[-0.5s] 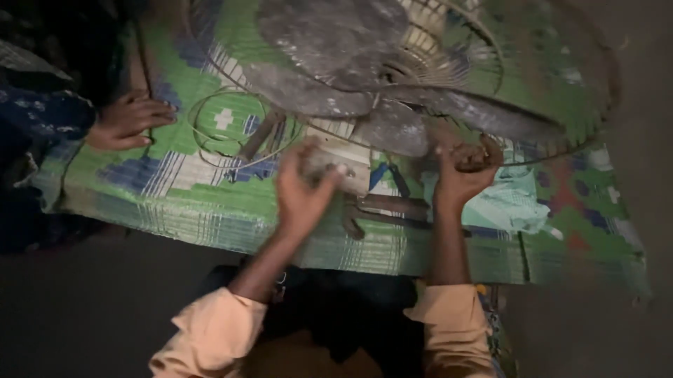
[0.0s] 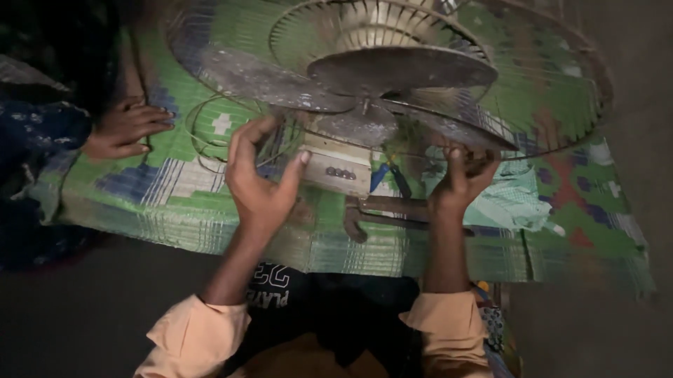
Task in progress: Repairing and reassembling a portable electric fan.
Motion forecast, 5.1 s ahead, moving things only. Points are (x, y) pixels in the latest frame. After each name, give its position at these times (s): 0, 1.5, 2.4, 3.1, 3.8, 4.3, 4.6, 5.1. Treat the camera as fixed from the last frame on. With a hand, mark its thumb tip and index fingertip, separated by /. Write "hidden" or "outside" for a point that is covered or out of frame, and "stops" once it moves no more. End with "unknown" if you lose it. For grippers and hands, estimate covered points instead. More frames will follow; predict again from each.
electric table fan with wire guard: (373, 79) (369, 69) (367, 71) (364, 73) (377, 70) (370, 76) (375, 80) (396, 96)
left hand: (301, 152)/(269, 120) (310, 75)/(279, 60) (283, 116)/(257, 85) (349, 128)/(340, 102) (342, 106)/(344, 135) (333, 181)/(304, 149) (283, 193)/(259, 169) (318, 193)/(307, 160)
right hand: (455, 151)/(485, 139) (378, 116)/(449, 66) (468, 157)/(527, 121) (402, 132)/(394, 135) (410, 115)/(396, 129) (388, 130)/(383, 127) (410, 145)/(413, 141) (401, 104)/(429, 76)

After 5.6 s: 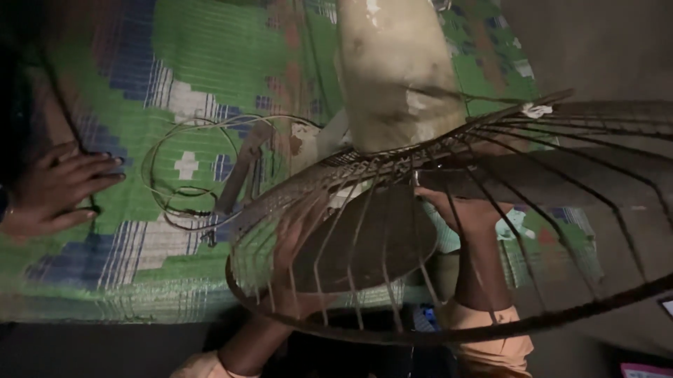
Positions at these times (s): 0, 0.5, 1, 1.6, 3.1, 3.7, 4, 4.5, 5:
electric table fan with wire guard: (410, 168) (408, 158) (409, 159) (406, 146) (418, 158) stops
left hand: (358, 254)/(337, 202) (390, 219)/(381, 197) (387, 217)/(375, 192) (378, 208)/(364, 180) (332, 233)/(311, 187) (329, 251)/(316, 219) (420, 329)/(393, 245) (343, 293)/(335, 251) outside
right hand: (479, 164)/(446, 151) (420, 184)/(455, 158) (412, 177)/(444, 169) (411, 186)/(438, 165) (391, 191)/(427, 159) (473, 272)/(503, 234) (398, 287)/(375, 242) (420, 295)/(449, 280) (456, 298)/(463, 287)

